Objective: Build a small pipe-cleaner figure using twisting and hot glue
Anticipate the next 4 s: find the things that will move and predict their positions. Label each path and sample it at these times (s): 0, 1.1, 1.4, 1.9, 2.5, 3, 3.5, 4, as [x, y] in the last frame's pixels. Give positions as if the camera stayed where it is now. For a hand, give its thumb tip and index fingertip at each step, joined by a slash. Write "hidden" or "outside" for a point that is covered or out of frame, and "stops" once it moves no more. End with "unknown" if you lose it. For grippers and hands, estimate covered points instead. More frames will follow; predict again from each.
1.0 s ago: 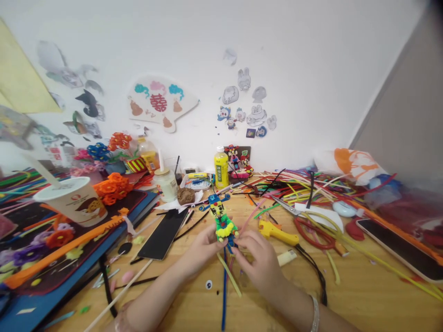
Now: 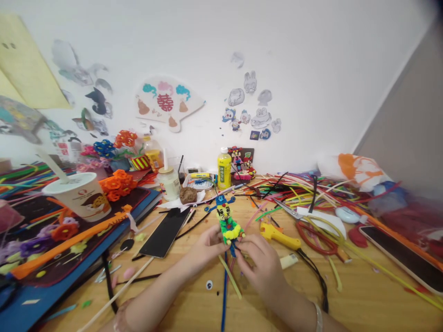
green, yellow and blue pipe-cleaner figure: [229, 228] [227, 225] [226, 224] [228, 225] [227, 226] [217, 225] [209, 218] [210, 224]
left hand: [235, 245]/[238, 228] [236, 241]/[235, 227] [236, 241]/[235, 226] [236, 241]/[237, 226] [235, 243]/[235, 229] [230, 235]/[225, 227] [209, 231]/[216, 223] [211, 227]/[211, 219]
right hand: [240, 250]/[234, 248] [241, 249]/[233, 242] [239, 249]/[233, 244] [239, 247]/[233, 240] [239, 248]/[233, 243] [241, 238]/[238, 246] [239, 245]/[235, 250] [239, 245]/[236, 251]

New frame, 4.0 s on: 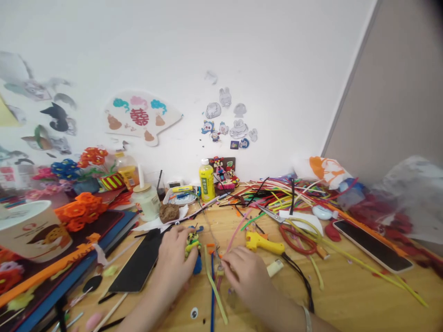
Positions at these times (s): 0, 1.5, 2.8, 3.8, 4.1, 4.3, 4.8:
pale yellow pipe cleaner: [317, 272] hidden [272, 267] [274, 278] [273, 281] [271, 280] [272, 286]
left hand: [195, 246]/[195, 237] [222, 255]/[218, 273] [224, 262]/[221, 279] [229, 266]/[224, 285] [226, 261]/[222, 280] stops

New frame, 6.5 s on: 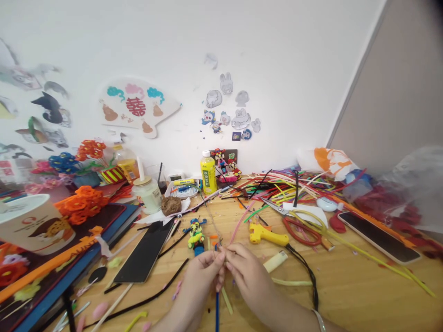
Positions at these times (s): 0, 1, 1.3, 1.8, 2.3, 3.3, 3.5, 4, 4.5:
pale yellow pipe cleaner: [281, 282] [290, 292] [284, 285] [286, 263] [282, 272] [278, 248] [283, 254] [282, 273] [284, 259]
left hand: [227, 251]/[222, 269] [225, 252]/[225, 267] [226, 252]/[224, 267] [225, 256]/[223, 274] [228, 255]/[223, 276] [231, 266]/[224, 284] [229, 257]/[226, 277] [227, 256]/[228, 271] [229, 256]/[224, 275]
right hand: [228, 261]/[216, 259] [229, 257]/[229, 269] [231, 262]/[230, 273] [232, 256]/[235, 267] [232, 266]/[235, 280] [231, 271]/[234, 274] [232, 261]/[237, 269] stops

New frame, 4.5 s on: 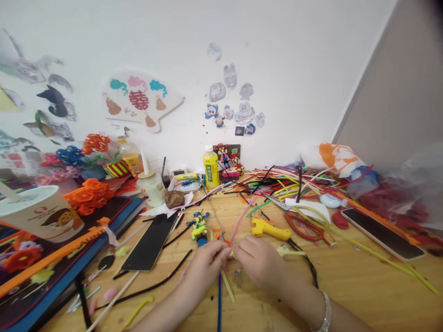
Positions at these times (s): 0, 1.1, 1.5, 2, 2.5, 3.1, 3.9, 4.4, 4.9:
pale yellow pipe cleaner: [286, 253] [285, 260] [236, 260] [231, 248] [232, 254] [281, 244] [283, 252] [233, 251] [241, 256]
left hand: [231, 249]/[226, 266] [229, 242]/[223, 259] [236, 256]/[230, 270] [234, 246]/[231, 263] [231, 247]/[224, 263] [236, 254]/[228, 269] [234, 251]/[229, 267] [235, 251]/[233, 260] [230, 243]/[224, 256]
right hand: [237, 254]/[237, 261] [232, 254]/[236, 262] [235, 261]/[231, 256] [233, 252]/[226, 250] [231, 258]/[226, 246] [233, 261]/[240, 262] [233, 259]/[237, 261] stops

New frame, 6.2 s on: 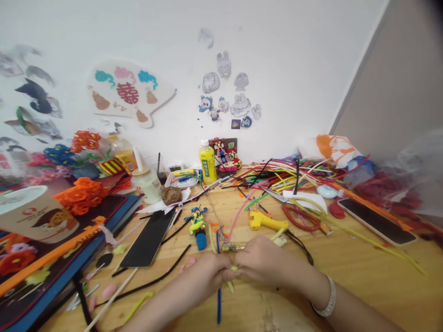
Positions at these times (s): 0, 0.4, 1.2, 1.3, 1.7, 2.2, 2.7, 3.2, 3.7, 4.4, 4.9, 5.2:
pale yellow pipe cleaner: [236, 267] [232, 246] [234, 249] [234, 249] [235, 242] [235, 247] [234, 248] [233, 248] [233, 246] [233, 251] [232, 247] [233, 245]
left hand: [238, 274]/[231, 283] [234, 248]/[232, 261] [226, 258]/[232, 259] [227, 256]/[232, 261] [229, 251]/[233, 239] [238, 251]/[232, 254] [236, 244]/[230, 252] [234, 244]/[230, 250] [234, 244]/[233, 245] [234, 250]/[237, 263] [234, 252]/[236, 262] [228, 243]/[226, 258]
right hand: [234, 273]/[240, 268] [234, 247]/[241, 261] [235, 248]/[242, 262] [234, 248]/[242, 262] [236, 241]/[246, 254] [237, 247]/[243, 259] [236, 249]/[241, 263] [236, 248]/[238, 261] [235, 246]/[239, 260] [234, 253]/[235, 267] [234, 250]/[243, 263] [239, 235]/[244, 248]

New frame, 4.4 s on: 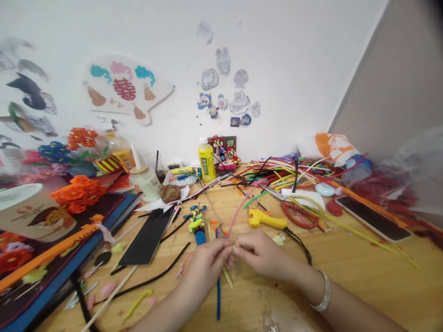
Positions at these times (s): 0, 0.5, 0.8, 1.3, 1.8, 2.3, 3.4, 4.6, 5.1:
green, yellow and blue pipe-cleaner figure: [197, 223] [197, 223] [197, 223] [197, 223] [197, 223] [197, 223] [197, 223] [197, 223] [195, 237]
pale yellow pipe cleaner: [232, 248] [231, 245] [233, 243] [238, 221] [233, 158] [273, 166] hidden hidden hidden
red-handled scissors: [293, 208] [293, 208] [293, 208] [285, 199] [281, 207] hidden [288, 196] [291, 210] [291, 210]
yellow hot glue gun: [265, 219] [265, 219] [265, 219] [265, 219] [265, 219] [265, 219] [265, 219] [262, 204] [242, 222]
left hand: [233, 247]/[236, 260] [233, 249]/[235, 259] [227, 240]/[226, 256] [216, 225]/[210, 241] [210, 167]/[207, 182] [255, 166]/[254, 178] [257, 178]/[250, 191] [202, 216]/[201, 223] [204, 219]/[208, 226]
right hand: [233, 250]/[234, 264] [233, 247]/[242, 260] [238, 232]/[243, 245] [291, 203]/[294, 194] [271, 205]/[270, 186] unknown

